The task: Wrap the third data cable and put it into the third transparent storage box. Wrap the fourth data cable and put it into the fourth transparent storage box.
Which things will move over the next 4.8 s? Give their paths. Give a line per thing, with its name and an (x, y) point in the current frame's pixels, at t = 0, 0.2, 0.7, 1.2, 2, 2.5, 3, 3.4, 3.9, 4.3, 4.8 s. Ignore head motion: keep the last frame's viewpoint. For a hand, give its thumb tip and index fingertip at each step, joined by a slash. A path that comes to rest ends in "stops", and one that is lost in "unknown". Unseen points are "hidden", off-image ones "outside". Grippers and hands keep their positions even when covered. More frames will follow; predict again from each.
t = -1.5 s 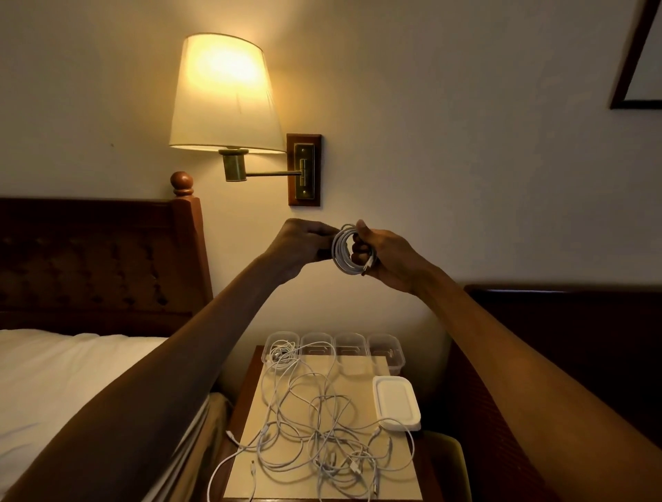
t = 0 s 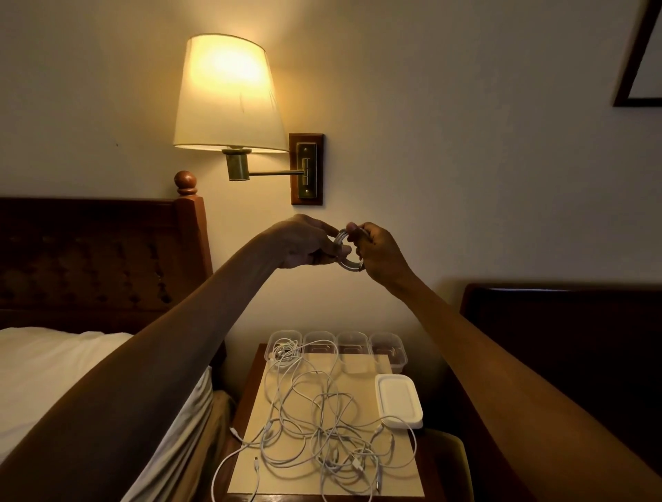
white data cable: (350, 250) (351, 253) (335, 270) (330, 273) (321, 305) (319, 319) (321, 343) (321, 352) stops
light grey data cable: (326, 396) (326, 396) (326, 396) (326, 396) (326, 396) (326, 396) (326, 396) (326, 396) (328, 388) (314, 305) (326, 230)
left hand: (346, 251)/(345, 240) (343, 253)/(350, 251) (316, 266)/(324, 264) (304, 273)/(320, 264) (310, 304)/(312, 303) (312, 322)/(312, 318) (312, 337)/(315, 338) (316, 338)/(313, 333) (308, 331)/(309, 328) (308, 308)/(309, 314) (317, 232)/(317, 233)
right hand: (351, 225)/(347, 238) (348, 228)/(348, 238) (336, 272)/(337, 269) (336, 271)/(334, 273) (325, 307)/(328, 305) (327, 321)/(328, 317) (328, 340)/(331, 338) (327, 336)/(329, 336) (324, 340)/(331, 342) (320, 300)/(320, 309) (335, 230)/(337, 241)

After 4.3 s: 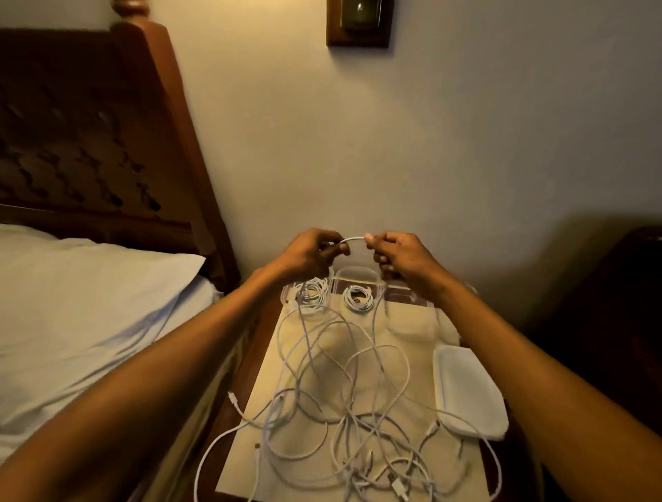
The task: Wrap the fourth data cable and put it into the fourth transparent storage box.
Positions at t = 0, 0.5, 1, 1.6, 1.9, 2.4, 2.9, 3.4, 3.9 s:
light grey data cable: (355, 238) (408, 78) outside outside outside outside outside outside outside
left hand: (344, 246)/(346, 253) (383, 81)/(381, 91) outside outside outside outside outside outside (468, 27)/outside
right hand: (366, 237)/(365, 251) (439, 73)/(433, 112) outside (568, 20)/(555, 156) outside outside outside outside/(654, 139) unknown

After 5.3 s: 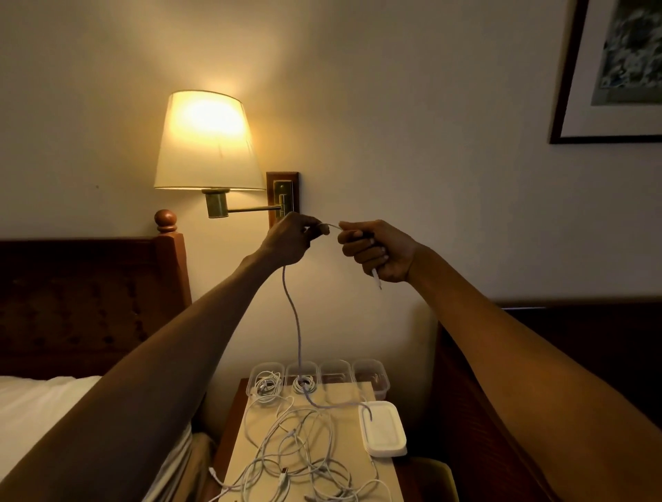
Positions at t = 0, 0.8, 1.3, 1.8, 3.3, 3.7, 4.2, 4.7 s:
light grey data cable: (290, 295) (263, 300) (279, 298) (264, 300) (331, 256) (344, 234) (340, 241) (332, 244)
left hand: (317, 233)/(324, 232) (342, 238)/(349, 242) (319, 211)/(320, 208) (312, 251)/(319, 258) (306, 228)/(306, 228) (317, 252)/(328, 258) (322, 253)/(328, 263) (309, 211)/(310, 207)
right hand: (343, 225)/(356, 236) (345, 238)/(336, 249) (335, 226)/(304, 260) (336, 212)/(312, 225) (320, 224)/(288, 255) (337, 204)/(308, 219) (331, 209)/(325, 217) (319, 222)/(294, 251)

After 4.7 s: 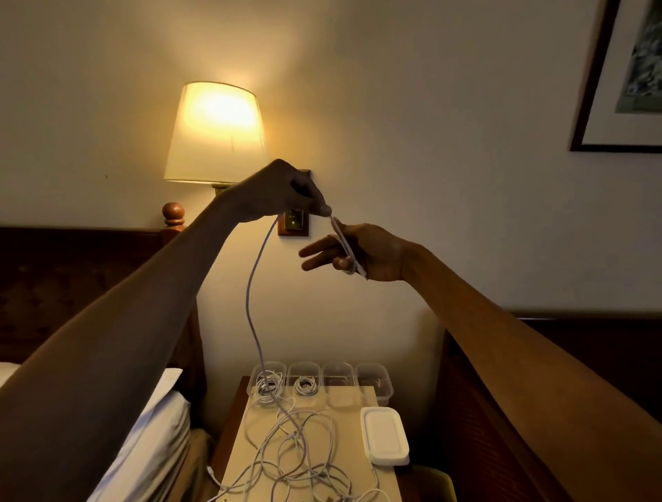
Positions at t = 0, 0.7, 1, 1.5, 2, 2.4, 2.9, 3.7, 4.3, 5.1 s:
light grey data cable: (345, 246) (361, 219) (364, 220) (354, 245) (356, 228) (368, 222) (361, 235) (339, 251) (367, 221) (359, 252)
left hand: (324, 211)/(325, 207) (341, 239)/(345, 257) (350, 260)/(356, 267) (336, 219)/(332, 217) (321, 223)/(329, 228) (350, 250)/(360, 256) (339, 249)/(342, 258) (324, 221)/(321, 226) (344, 256)/(353, 269) (317, 216)/(322, 213)
right hand: (333, 223)/(306, 252) (359, 190)/(329, 195) (366, 193)/(343, 203) (346, 218)/(325, 244) (353, 199)/(343, 217) (369, 189)/(339, 202) (360, 208)/(347, 220) (337, 213)/(313, 243) (373, 194)/(343, 201) (354, 212)/(360, 246)

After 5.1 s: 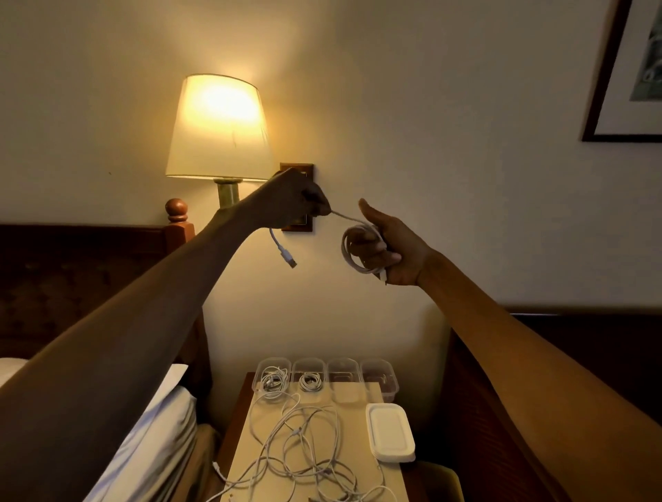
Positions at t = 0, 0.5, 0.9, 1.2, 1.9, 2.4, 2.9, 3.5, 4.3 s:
light grey data cable: (363, 247) (379, 221) (370, 234) (371, 243) (369, 249) (375, 248) (363, 237) (355, 237) (357, 240)
left hand: (320, 210)/(325, 207) (323, 259)/(343, 249) (353, 264)/(361, 262) (346, 246)/(350, 247) (360, 230)/(359, 231) (370, 231)/(367, 231) (355, 221)/(347, 218) (346, 212)/(340, 216) (342, 226)/(348, 225)
right hand: (359, 205)/(364, 241) (382, 190)/(378, 207) (369, 200)/(348, 220) (370, 212)/(349, 234) (359, 211)/(360, 237) (377, 198)/(357, 233) (378, 197)/(348, 226) (366, 209)/(348, 231) (364, 204)/(352, 226)

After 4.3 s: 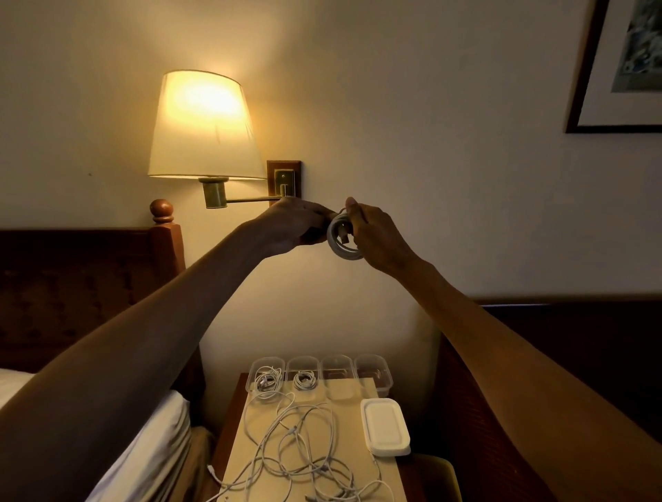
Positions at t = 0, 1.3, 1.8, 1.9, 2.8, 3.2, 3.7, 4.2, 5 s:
light grey data cable: (345, 236) (339, 242) (337, 236) (335, 238) (321, 253) (310, 247) (309, 239) (316, 238) (316, 237)
left hand: (330, 223)/(336, 221) (331, 243)/(339, 222) (333, 214)/(328, 205) (327, 209)/(320, 194) (300, 208)/(301, 201) (273, 213)/(286, 206) (294, 218)/(300, 221) (311, 230)/(311, 210) (290, 219)/(291, 219)
right hand: (351, 200)/(340, 223) (346, 207)/(340, 220) (344, 204)/(331, 224) (343, 207)/(330, 226) (324, 238)/(315, 243) (316, 232)/(304, 240) (314, 222)/(319, 221) (313, 221)/(321, 225) (320, 218)/(319, 225)

